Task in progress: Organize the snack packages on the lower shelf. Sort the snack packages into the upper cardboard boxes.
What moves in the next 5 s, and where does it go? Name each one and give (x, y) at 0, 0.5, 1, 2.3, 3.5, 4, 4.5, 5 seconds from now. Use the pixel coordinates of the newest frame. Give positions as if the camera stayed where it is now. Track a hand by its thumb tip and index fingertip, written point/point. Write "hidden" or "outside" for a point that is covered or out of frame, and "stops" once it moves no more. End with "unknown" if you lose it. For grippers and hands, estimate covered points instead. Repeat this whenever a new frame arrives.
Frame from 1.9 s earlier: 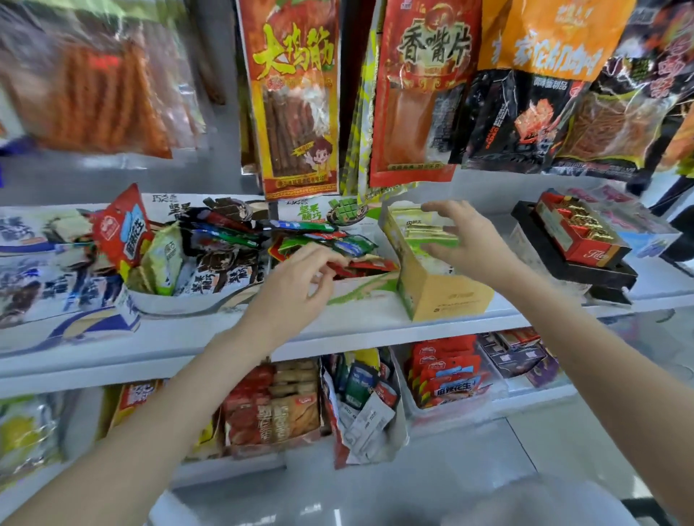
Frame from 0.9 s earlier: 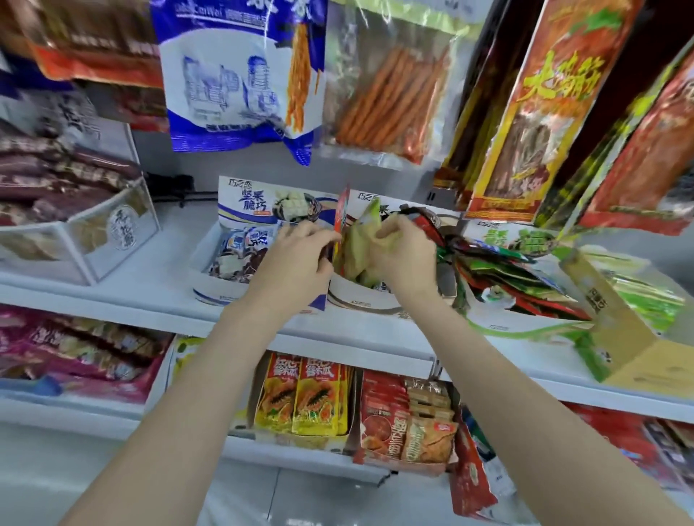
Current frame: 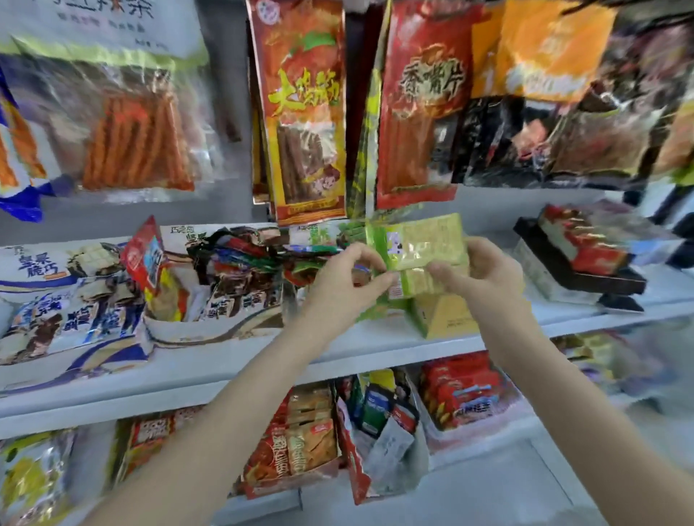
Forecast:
light green snack sachet: (418, 280) (452, 271) stops
light green snack sachet: (419, 245) (447, 264) (446, 266) hidden hidden hidden hidden hidden
green and white chocolate bar: (389, 448) (389, 448) (389, 448) (393, 443) (400, 333) (435, 248) (427, 244) (375, 274)
left hand: (393, 270)/(388, 268) (422, 308)/(443, 269) (414, 307)/(437, 279) (339, 444)/(357, 422) (357, 323)/(372, 318) (333, 282)/(354, 276) (322, 281)/(335, 248) (319, 283)/(332, 245)
right hand: (428, 263)/(436, 250) (462, 269)/(442, 257) (458, 254)/(457, 227) (399, 409)/(387, 416) (425, 324)/(412, 304) (448, 253)/(438, 243) (427, 259)/(428, 253) (371, 296)/(384, 273)

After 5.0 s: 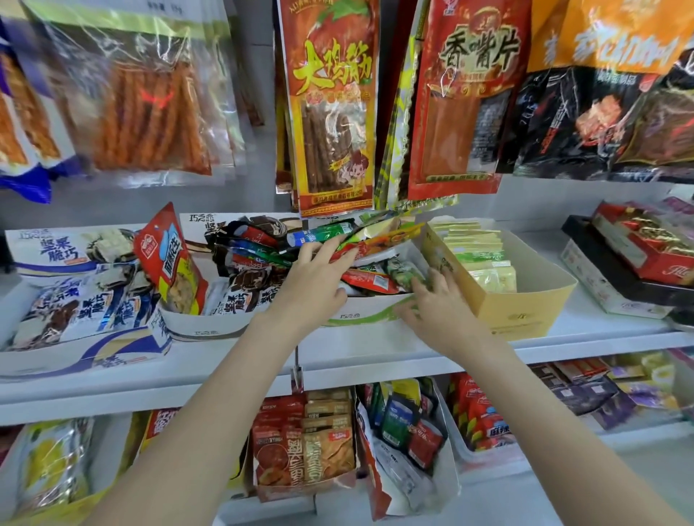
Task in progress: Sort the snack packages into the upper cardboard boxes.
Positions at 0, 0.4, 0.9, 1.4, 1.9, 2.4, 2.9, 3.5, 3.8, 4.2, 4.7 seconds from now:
green and white chocolate bar: (406, 473) (406, 473) (395, 466) (391, 461) (430, 426) (456, 283) (412, 279) stops
blue and white chocolate bar: hidden hidden hidden hidden hidden hidden hidden (391, 460) (391, 464) (426, 446) (399, 351)
left hand: (342, 280)/(358, 239) (335, 344)/(357, 326) (334, 465)/(384, 441) (343, 459)/(384, 443) (393, 433)/(391, 400) (327, 304)/(340, 282) (335, 323)/(350, 307) (338, 454)/(377, 427) (337, 459)/(375, 429) (361, 438)/(389, 412) (352, 335)/(362, 312)
right hand: (400, 297)/(414, 272) (447, 357)/(436, 343) (396, 462)/(402, 454) (390, 455)/(406, 463) (438, 423)/(429, 413) (487, 264)/(476, 263) (420, 279)/(417, 259) (395, 412)/(362, 432) (389, 424)/(362, 438) (438, 464)/(441, 455) (426, 355)/(409, 331)

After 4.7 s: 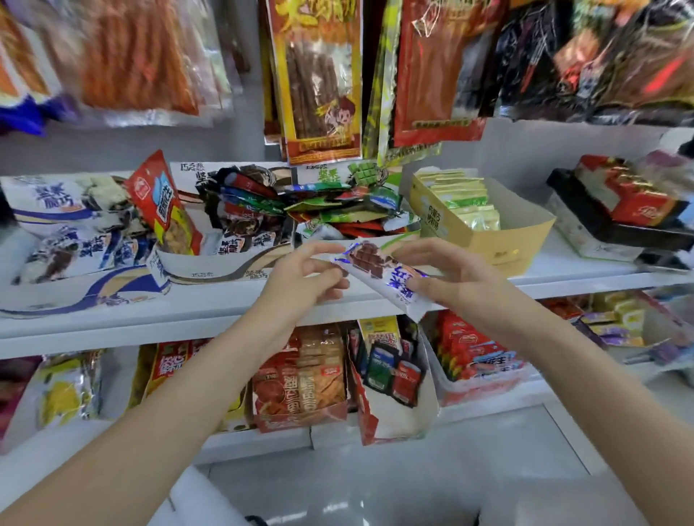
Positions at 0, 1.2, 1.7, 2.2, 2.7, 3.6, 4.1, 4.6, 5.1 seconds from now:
blue and white chocolate bar: (380, 272) (94, 242) (43, 264) (62, 255) stops
stack of black cola candy packets: (245, 197) (245, 197) (245, 197) (245, 197) (239, 198) (292, 109) (378, 261) (482, 260) (449, 312)
left hand: (339, 268)/(348, 247) (44, 294)/(40, 263) outside outside (210, 257)/(222, 231) (218, 269)/(227, 230) (342, 243)/(345, 234) (412, 264)/(401, 266) (398, 298)/(407, 290)
right hand: (405, 277)/(389, 256) (130, 250)/(105, 239) (76, 260)/(32, 254) (98, 254)/(70, 241) (246, 216)/(242, 171) (309, 105)/(302, 89) (396, 251)/(388, 245) (493, 239)/(503, 238) (453, 291)/(442, 291)

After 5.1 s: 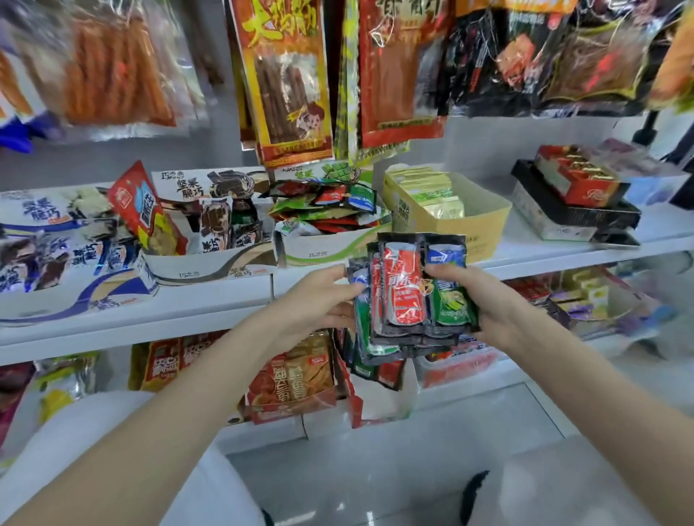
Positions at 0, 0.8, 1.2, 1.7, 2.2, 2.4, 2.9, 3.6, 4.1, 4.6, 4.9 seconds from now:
stack of black cola candy packets: (415, 293) (389, 351) (376, 375) stops
yellow dried mango packet: (358, 321) (358, 321) (358, 321) (358, 321) (388, 325) (410, 316) (333, 272) (185, 325) (20, 416) (15, 406) (34, 409)
left hand: (368, 283)/(376, 275) (343, 354)/(350, 336) (326, 382)/(345, 351) (333, 382)/(351, 348) (333, 378)/(351, 348) (352, 373)/(362, 341) (316, 308)/(318, 284) (139, 365)/(155, 353) (13, 477)/(11, 443) (15, 475)/(10, 457) (13, 476)/(14, 454)
right hand: (417, 272)/(409, 274) (401, 321)/(398, 316) (386, 355)/(382, 345) (376, 354)/(366, 323) (404, 347)/(398, 327) (427, 328)/(420, 311) (355, 273)/(344, 249) (195, 315)/(174, 301) (36, 424)/(27, 393) (5, 408)/outside (34, 419)/(43, 407)

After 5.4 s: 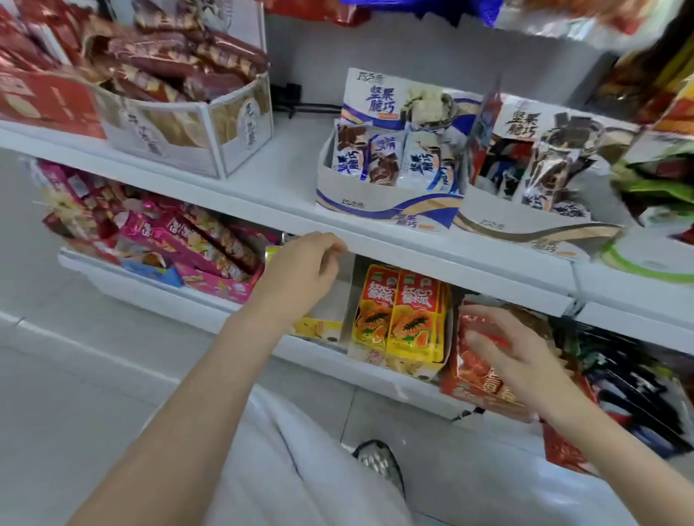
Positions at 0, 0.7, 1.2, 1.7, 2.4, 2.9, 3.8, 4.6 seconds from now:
red spicy peanut bag: (484, 139) (484, 139) (497, 138) (674, 197) outside outside outside outside
left hand: (331, 254)/(345, 245) (559, 198)/(570, 183) (460, 209)/(469, 186) (607, 240)/(603, 206) outside outside outside outside
right hand: (463, 332)/(453, 307) (652, 182)/(633, 156) (524, 129)/(495, 124) outside outside outside outside outside

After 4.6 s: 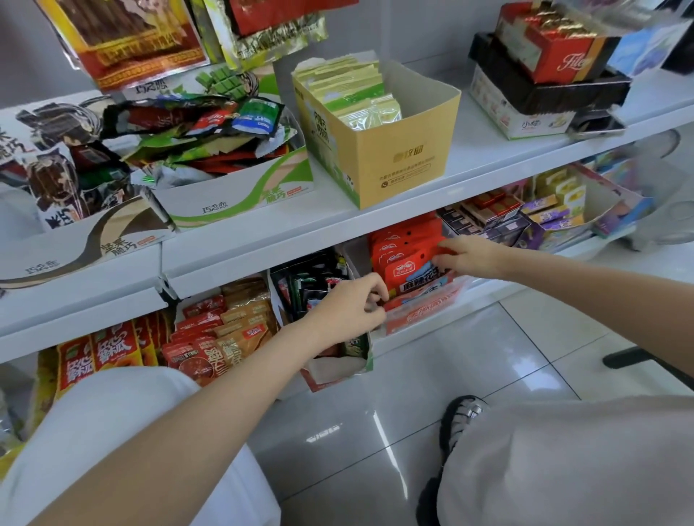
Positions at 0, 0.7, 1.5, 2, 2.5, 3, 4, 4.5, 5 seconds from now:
black cola candy packet: (236, 117) (236, 117) (236, 117) (234, 121) (220, 64) (165, 176) (338, 292) (351, 338) (329, 348)
black cola candy packet: (150, 117) (150, 117) (150, 117) (150, 117) (150, 117) (116, 116) (346, 241) (338, 291) (323, 327)
left hand: (385, 308)/(391, 299) (385, 291)/(378, 286) (320, 260)/(339, 249) (144, 232)/(159, 186) (149, 231)/(158, 181) (77, 217)/(77, 175) (271, 288)/(286, 278) (266, 326)/(286, 314) (269, 353)/(295, 319)
right hand: (431, 259)/(424, 259) (430, 257)/(435, 267) (429, 223)/(423, 220) (244, 143)/(233, 104) (221, 19)/(217, 14) (112, 118)/(111, 102) (351, 257)/(350, 266) (341, 301)/(325, 276) (356, 347)/(349, 330)

